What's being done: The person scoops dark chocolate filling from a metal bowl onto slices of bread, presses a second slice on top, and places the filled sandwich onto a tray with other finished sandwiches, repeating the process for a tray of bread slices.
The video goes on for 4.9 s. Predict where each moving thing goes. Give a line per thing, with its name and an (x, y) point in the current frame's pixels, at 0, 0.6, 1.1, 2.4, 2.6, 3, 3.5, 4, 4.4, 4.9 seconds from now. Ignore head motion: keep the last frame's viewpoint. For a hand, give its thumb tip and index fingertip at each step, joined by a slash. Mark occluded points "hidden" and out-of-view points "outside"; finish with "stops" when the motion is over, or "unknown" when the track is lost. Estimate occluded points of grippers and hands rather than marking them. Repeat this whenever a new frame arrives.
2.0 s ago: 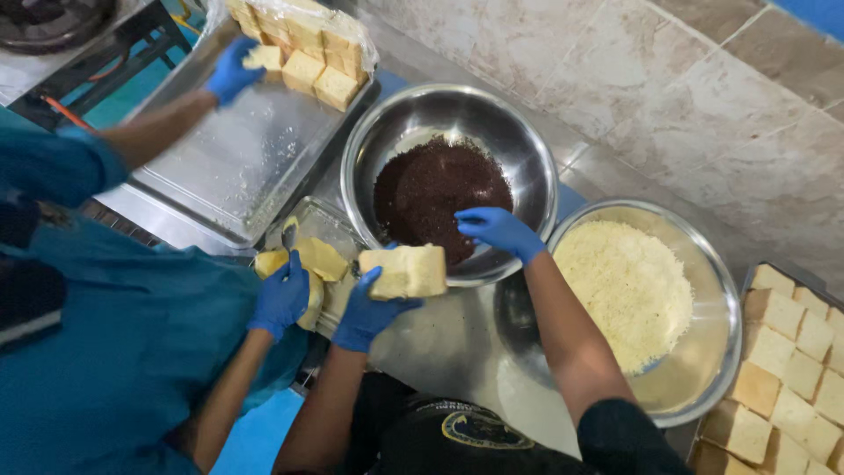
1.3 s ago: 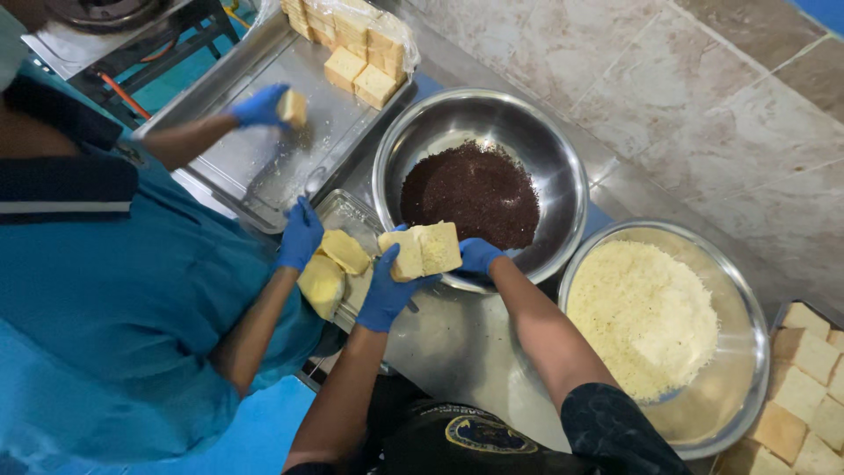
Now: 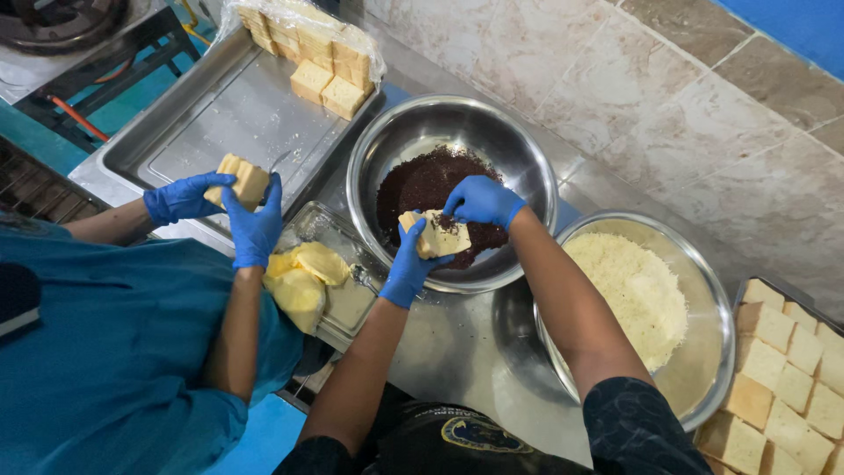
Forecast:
split bread piece with chocolate and cheese filling: (437, 234) (432, 227) (414, 219) (433, 228) (432, 228) (427, 224) (482, 248) (540, 301) (562, 319) (588, 326)
left hand: (420, 221)/(419, 212) (418, 216)/(413, 207) (396, 212)/(393, 199) (417, 216)/(416, 205) (417, 215)/(416, 204) (409, 214)/(411, 205) (465, 236)/(472, 223) (528, 290)/(531, 276) (556, 309)/(555, 290) (585, 314)/(582, 299)
right hand: (459, 215)/(448, 213) (451, 224)/(440, 220) (447, 262)/(443, 249) (452, 208)/(445, 205) (450, 218)/(440, 211) (463, 214)/(454, 204) (578, 353)/(577, 343) (566, 380)/(569, 363) (550, 377)/(547, 365) (625, 335)/(618, 324)

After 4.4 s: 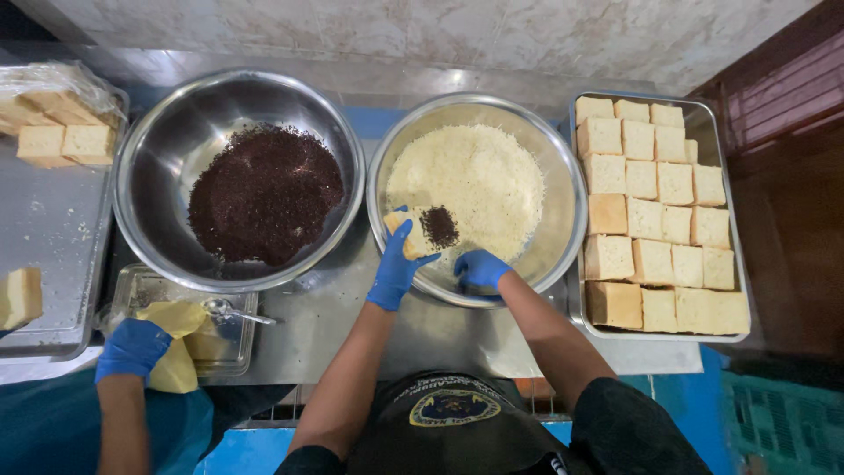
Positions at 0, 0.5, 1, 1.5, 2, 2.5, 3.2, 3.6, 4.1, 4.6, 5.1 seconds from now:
split bread piece with chocolate and cheese filling: (422, 231) (447, 224) (451, 224) (450, 223) (452, 222) (445, 224) (445, 228) (448, 228) (457, 235) (645, 181) (682, 152)
left hand: (407, 226)/(406, 208) (435, 215)/(433, 201) (434, 214)/(437, 201) (430, 211)/(435, 198) (430, 211)/(436, 198) (431, 212)/(433, 202) (415, 212)/(429, 203) (434, 218)/(431, 192) (449, 236)/(436, 203) (539, 203)/(521, 174) (449, 234)/(421, 214)
right hand: (456, 282)/(451, 273) (474, 214)/(466, 208) (474, 207)/(466, 199) (472, 218)/(461, 211) (484, 209)/(474, 202) (466, 234)/(478, 220) (490, 226)/(485, 211) (468, 233)/(469, 214) (466, 246)/(476, 230) (664, 181)/(660, 175) (696, 145)/(687, 142)

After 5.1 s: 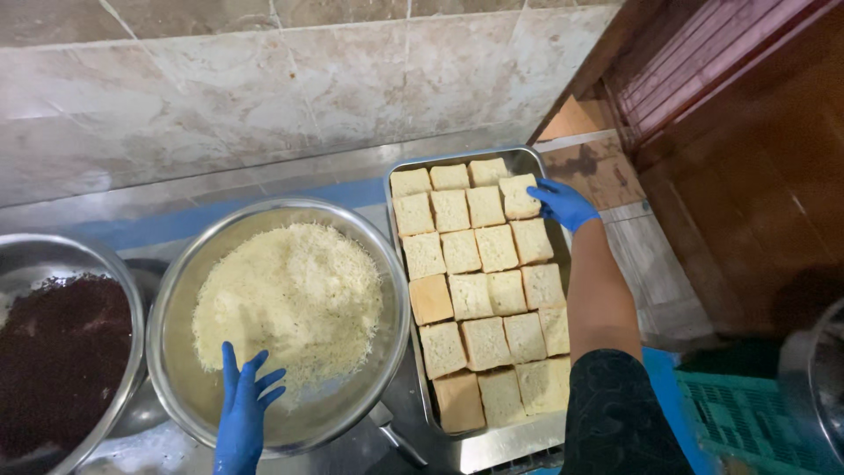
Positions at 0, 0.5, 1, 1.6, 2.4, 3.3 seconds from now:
left hand: (248, 368)/(226, 345) (197, 379)/(185, 356) outside/(0, 466) outside outside outside
right hand: (528, 188)/(526, 182) (532, 162)/(535, 150) (148, 390)/(144, 378) outside (110, 380)/(124, 358) (79, 383)/(80, 383)

